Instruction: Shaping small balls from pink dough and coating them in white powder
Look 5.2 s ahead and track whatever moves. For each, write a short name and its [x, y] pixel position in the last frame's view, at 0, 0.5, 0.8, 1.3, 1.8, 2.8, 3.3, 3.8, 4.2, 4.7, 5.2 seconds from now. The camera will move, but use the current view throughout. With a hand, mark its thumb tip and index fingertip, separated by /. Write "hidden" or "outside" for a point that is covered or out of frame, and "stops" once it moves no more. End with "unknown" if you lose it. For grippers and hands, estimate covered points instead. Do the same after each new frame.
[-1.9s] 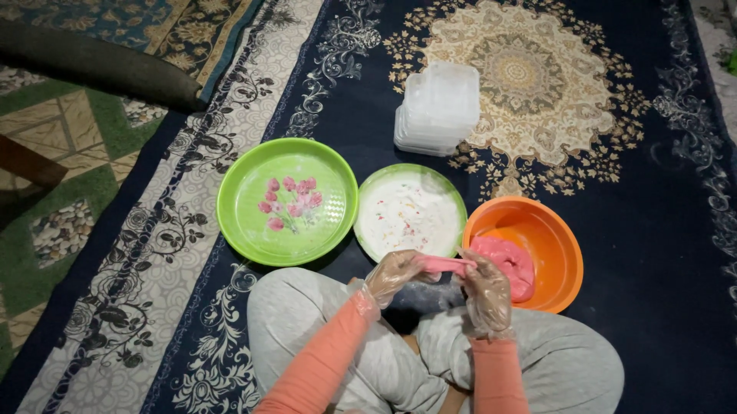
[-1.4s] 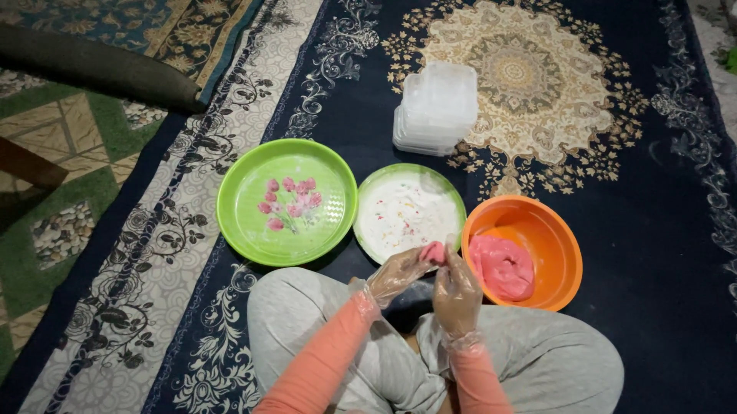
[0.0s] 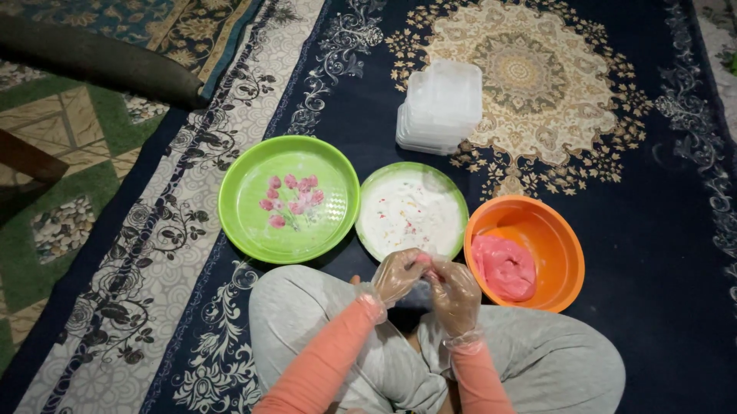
small pink dough ball: [424, 262] [433, 260] [438, 259] [439, 252] [431, 263] [431, 256] [428, 265] [433, 254] [435, 268] [422, 263] [436, 265]
left hand: [427, 260]/[431, 262] [421, 252]/[426, 257] [423, 251]/[428, 255] [432, 252]/[439, 243] [435, 266]/[441, 255] [430, 253]/[432, 248] [425, 249]/[428, 253] [434, 264]/[436, 241] [438, 263]/[443, 269] [429, 262]/[426, 264] [441, 267]/[443, 260]
right hand: [427, 271]/[432, 261] [452, 264]/[457, 259] [466, 258]/[468, 253] [460, 265]/[468, 244] [424, 268]/[446, 247] [428, 270]/[443, 253] [432, 265]/[436, 255] [436, 260]/[443, 253] [441, 265]/[453, 245] [421, 276]/[427, 250] [433, 278]/[442, 254]

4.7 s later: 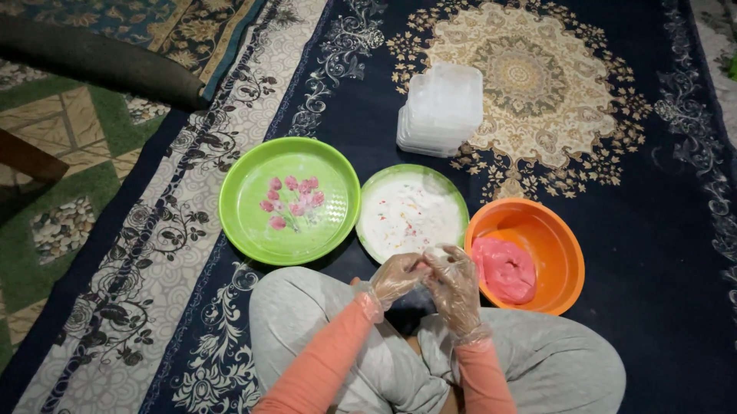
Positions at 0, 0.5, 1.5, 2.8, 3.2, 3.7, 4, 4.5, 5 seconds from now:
small pink dough ball: [423, 266] [437, 269] [431, 273] [436, 264] [423, 266] [419, 259] [428, 272] [438, 264] [419, 260]
left hand: [429, 265]/[427, 267] [442, 271]/[444, 263] [412, 281]/[439, 272] [425, 261]/[437, 248] [417, 286]/[429, 268] [422, 273]/[424, 263] [431, 278]/[435, 267] [432, 265]/[448, 253] [414, 246]/[427, 243]
right hand: [422, 279]/[428, 253] [434, 281]/[443, 257] [439, 274]/[440, 266] [440, 269]/[443, 264] [426, 268]/[430, 268] [423, 275]/[448, 248] [415, 285]/[432, 255] [427, 272]/[447, 257] [440, 262]/[444, 249]

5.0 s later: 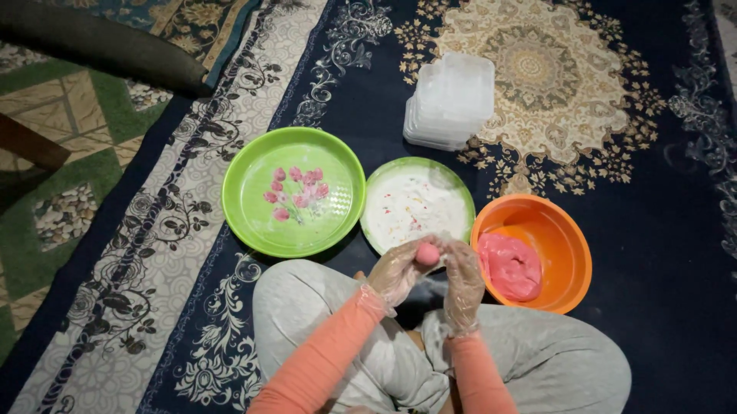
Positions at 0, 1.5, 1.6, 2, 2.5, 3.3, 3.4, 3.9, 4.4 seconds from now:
small pink dough ball: [427, 254] [432, 228] [429, 232] [427, 229] [427, 224] [428, 218] [427, 214] [417, 200] [407, 235]
left hand: [423, 239]/[435, 237] [369, 223]/[372, 212] [371, 222]/[372, 213] [371, 218]/[369, 207] [363, 211]/[364, 201] [362, 211]/[364, 202] [362, 211]/[364, 201] [368, 210]/[372, 200] [367, 211]/[371, 202]
right hand: [449, 256]/[453, 243] [425, 225]/[432, 217] [424, 227]/[431, 221] [436, 219]/[440, 213] [403, 209]/[420, 199] [441, 199]/[448, 200] [433, 203]/[438, 201] [421, 197]/[419, 188] [410, 233]/[413, 229]

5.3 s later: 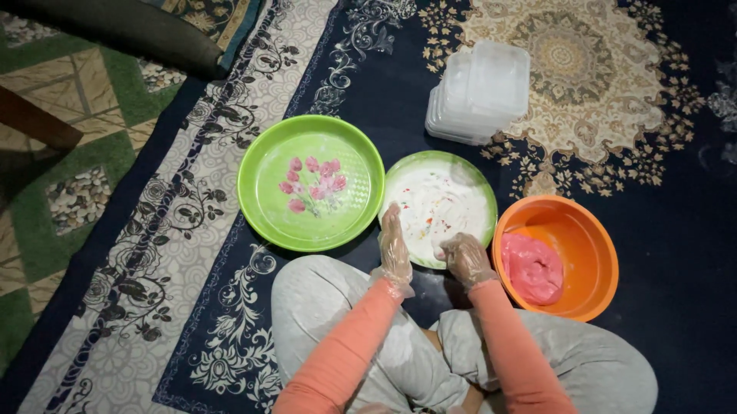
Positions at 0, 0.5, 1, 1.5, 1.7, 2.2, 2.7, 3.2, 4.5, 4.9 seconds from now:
small pink dough ball: [440, 253] [422, 250] [438, 252] [436, 254] [435, 254] [437, 254] [438, 254] [394, 219] [343, 201] [343, 201]
left hand: [393, 219]/[396, 206] [393, 218]/[396, 206] [393, 217]/[399, 207] [393, 218]/[399, 208] [393, 218]/[398, 208] [392, 218]/[397, 207] [395, 219]/[398, 207] [397, 238]/[392, 227] [408, 226]/[417, 222] [430, 232]/[435, 228]
right hand: [444, 249]/[440, 246] [421, 250]/[418, 243] [437, 252]/[437, 244] [439, 244]/[444, 243] [444, 246]/[446, 246] [419, 254]/[419, 248] [441, 242]/[447, 230] [392, 209]/[393, 204] [533, 253]/[535, 230] [525, 246]/[528, 243]

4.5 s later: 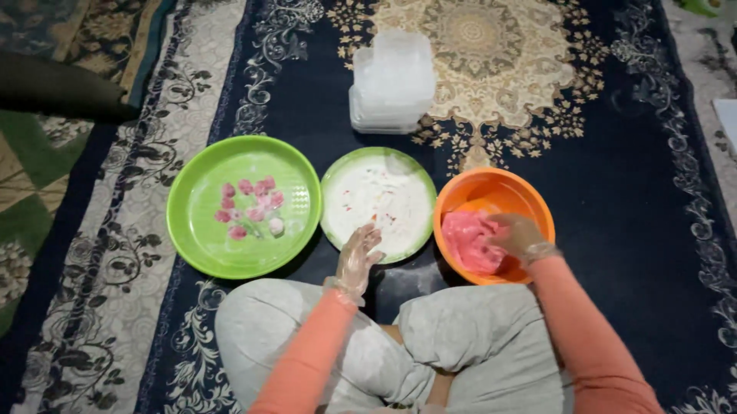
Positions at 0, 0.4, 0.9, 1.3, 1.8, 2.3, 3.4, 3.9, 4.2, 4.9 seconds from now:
small pink dough piece: hidden hidden hidden hidden hidden [513, 243] [507, 234] [464, 240] [435, 245] [418, 244]
large pink dough lump: [473, 240] [485, 247] [484, 255] [485, 250] [491, 246] [499, 243] [495, 254] stops
left hand: [361, 230]/[372, 225] [384, 233]/[390, 228] [438, 249]/[441, 240] [444, 270]/[456, 252] [456, 253]/[455, 236] [511, 268]/[502, 236] [490, 239]/[490, 216] [454, 240]/[458, 239] [431, 243]/[437, 243] [417, 238]/[419, 230]
right hand: [487, 240]/[487, 218] [480, 234]/[483, 231] [483, 243]/[482, 244] [485, 257]/[484, 258] [495, 261]/[489, 252] [507, 251]/[509, 242] [515, 239]/[516, 223] [466, 257]/[480, 210] [430, 261]/[436, 237] [419, 248]/[425, 234]

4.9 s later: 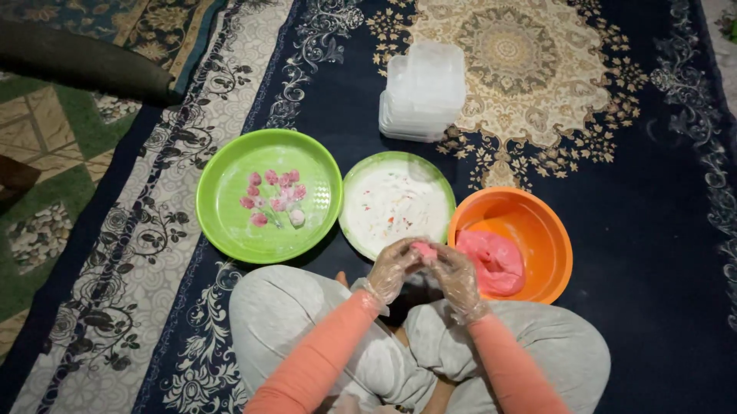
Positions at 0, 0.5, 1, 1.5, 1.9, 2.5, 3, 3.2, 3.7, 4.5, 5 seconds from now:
small pink dough piece: [424, 251] [423, 254] [432, 252] [426, 244] [427, 250] [429, 252] [435, 251] [433, 248] [416, 245] [429, 259] [442, 257]
left hand: [423, 245]/[425, 237] [424, 257]/[423, 248] [421, 251]/[423, 251] [420, 245]/[427, 238] [429, 257]/[429, 246] [426, 257]/[428, 252] [432, 258]/[435, 251] [427, 250]/[433, 246] [420, 242]/[422, 242] [424, 263]/[430, 261] [436, 267]/[441, 271]
right hand: [425, 255]/[432, 241] [422, 260]/[428, 243] [454, 240]/[455, 246] [443, 250]/[440, 240] [425, 258]/[440, 236] [443, 244]/[438, 248] [454, 241]/[451, 248] [437, 245]/[441, 239] [424, 253]/[431, 237] [442, 243]/[442, 255] [458, 235]/[455, 251]

